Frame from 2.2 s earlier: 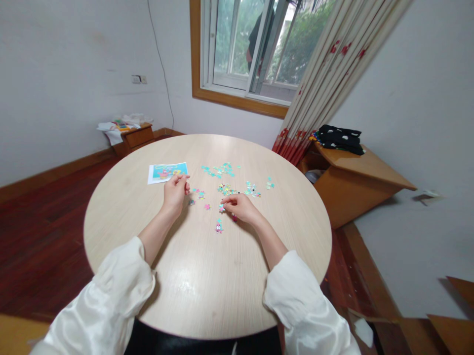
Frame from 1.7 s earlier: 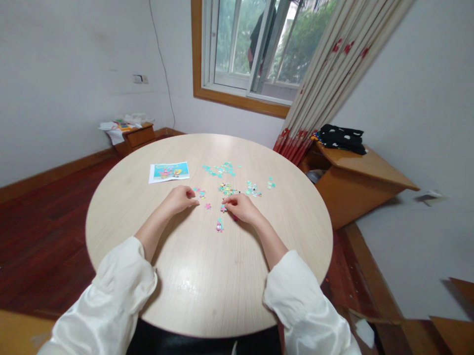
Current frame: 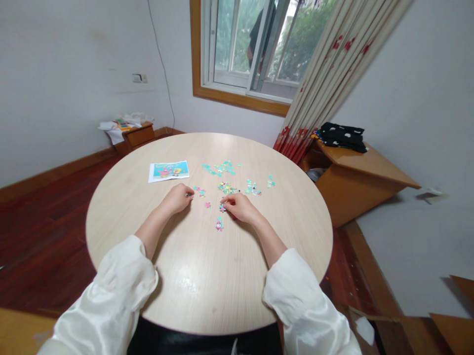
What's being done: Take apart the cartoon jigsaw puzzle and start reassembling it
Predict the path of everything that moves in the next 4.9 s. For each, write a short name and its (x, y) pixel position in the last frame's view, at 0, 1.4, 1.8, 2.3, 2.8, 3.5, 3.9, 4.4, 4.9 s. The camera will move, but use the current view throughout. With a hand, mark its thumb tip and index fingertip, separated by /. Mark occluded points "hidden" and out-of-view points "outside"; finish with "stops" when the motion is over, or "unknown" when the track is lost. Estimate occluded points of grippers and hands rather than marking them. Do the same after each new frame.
mostly teal puzzle piece: (202, 192) (202, 192) (202, 192) hidden hidden (212, 198) (212, 200) (217, 220) (216, 220)
left hand: (192, 198)/(196, 198) (189, 197)/(195, 196) (200, 190)/(202, 189) (206, 194)/(210, 192) (210, 197)/(214, 198) (212, 198)/(211, 198) (212, 201)/(212, 200) (218, 222)/(216, 223) (215, 221)/(215, 222)

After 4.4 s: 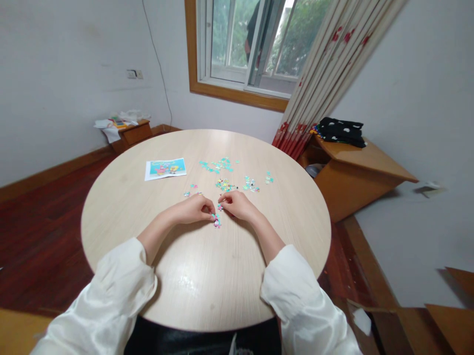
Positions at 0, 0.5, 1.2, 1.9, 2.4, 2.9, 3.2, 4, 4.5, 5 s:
left hand: (216, 219)/(213, 220) (212, 219)/(213, 220) (215, 214)/(215, 218) (217, 215)/(207, 214) (212, 201)/(212, 206) (212, 204)/(214, 209) (212, 205)/(213, 211) (183, 187)/(183, 190) (188, 196)/(188, 195) (190, 196)/(190, 196)
right hand: (224, 204)/(217, 205) (224, 204)/(217, 206) (223, 204)/(217, 205) (223, 201)/(217, 199) (222, 200)/(216, 200) (220, 201)/(214, 201) (219, 202)/(213, 202) (219, 204)/(213, 203) (218, 205)/(213, 203) (235, 207)/(235, 207)

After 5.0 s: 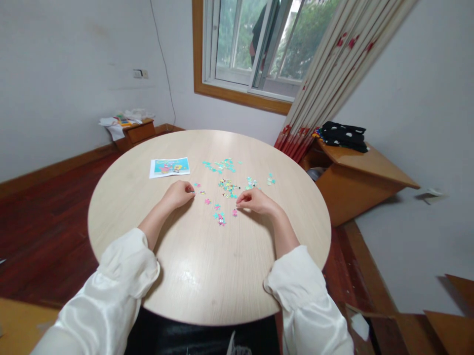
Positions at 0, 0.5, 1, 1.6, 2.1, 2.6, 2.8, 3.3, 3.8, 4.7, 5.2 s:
left hand: (193, 194)/(193, 194) (192, 190)/(193, 192) (192, 184)/(190, 187) (190, 186)/(186, 187) (191, 187)/(187, 187) (182, 181)/(181, 181) (181, 179)/(182, 180) (181, 177)/(173, 179) stops
right hand: (237, 207)/(237, 207) (235, 217)/(235, 214) (266, 180)/(264, 181) (264, 187)/(260, 184) (242, 194)/(241, 194) (242, 191)/(240, 190) (241, 192)/(238, 191) (231, 215)/(223, 223) (233, 217)/(221, 225) (231, 213)/(221, 222) (230, 215)/(219, 222)

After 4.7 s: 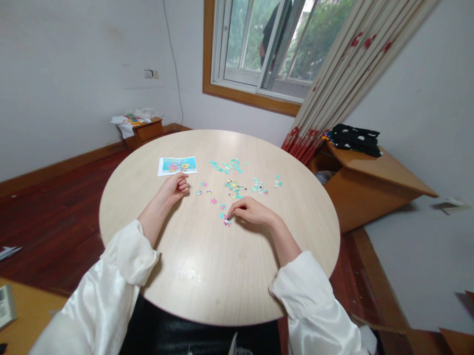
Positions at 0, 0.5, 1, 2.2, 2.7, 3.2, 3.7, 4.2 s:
right hand: (236, 214)/(226, 222) (235, 215)/(224, 222) (235, 211)/(226, 213) (228, 223)/(223, 220) (228, 223)/(224, 220) (240, 210)/(236, 211) (243, 209)/(239, 210) (244, 209)/(239, 210)

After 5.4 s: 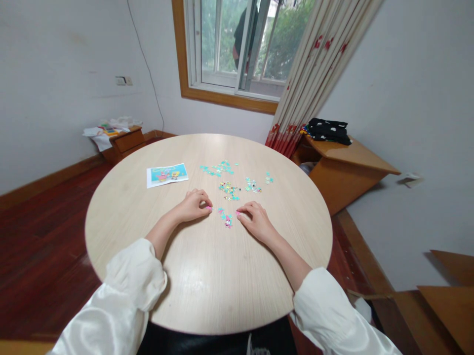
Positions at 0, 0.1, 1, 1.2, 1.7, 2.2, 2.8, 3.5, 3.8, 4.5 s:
pink patterned puzzle piece: (238, 214) (239, 214) (237, 214) (237, 215) (238, 215) (246, 225) (238, 234) (236, 229) stops
left hand: (210, 210)/(211, 210) (210, 210)/(211, 210) (211, 210)/(211, 211) (220, 214)/(219, 209) (224, 219)/(224, 215) (222, 219)/(233, 225) (222, 224)/(234, 225) stops
right hand: (239, 215)/(236, 213) (238, 216)/(236, 213) (239, 215)/(237, 215) (240, 215)/(237, 215) (239, 215)/(239, 216) (248, 229)/(246, 231) (242, 241)/(235, 241) (238, 235)/(231, 232) stops

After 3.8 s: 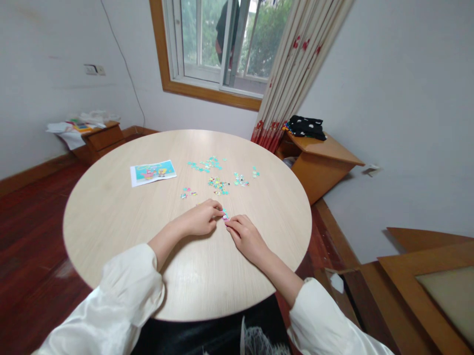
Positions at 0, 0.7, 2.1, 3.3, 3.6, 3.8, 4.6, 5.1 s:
pink puzzle piece: hidden hidden hidden (198, 207) (198, 209) (198, 210) (200, 218) (205, 218)
left hand: (212, 220)/(225, 219) (212, 220)/(225, 220) (212, 210)/(214, 208) (198, 208)/(200, 205) (199, 209)/(198, 209) (199, 212)/(195, 211) (199, 221)/(200, 218) (207, 222)/(206, 216)

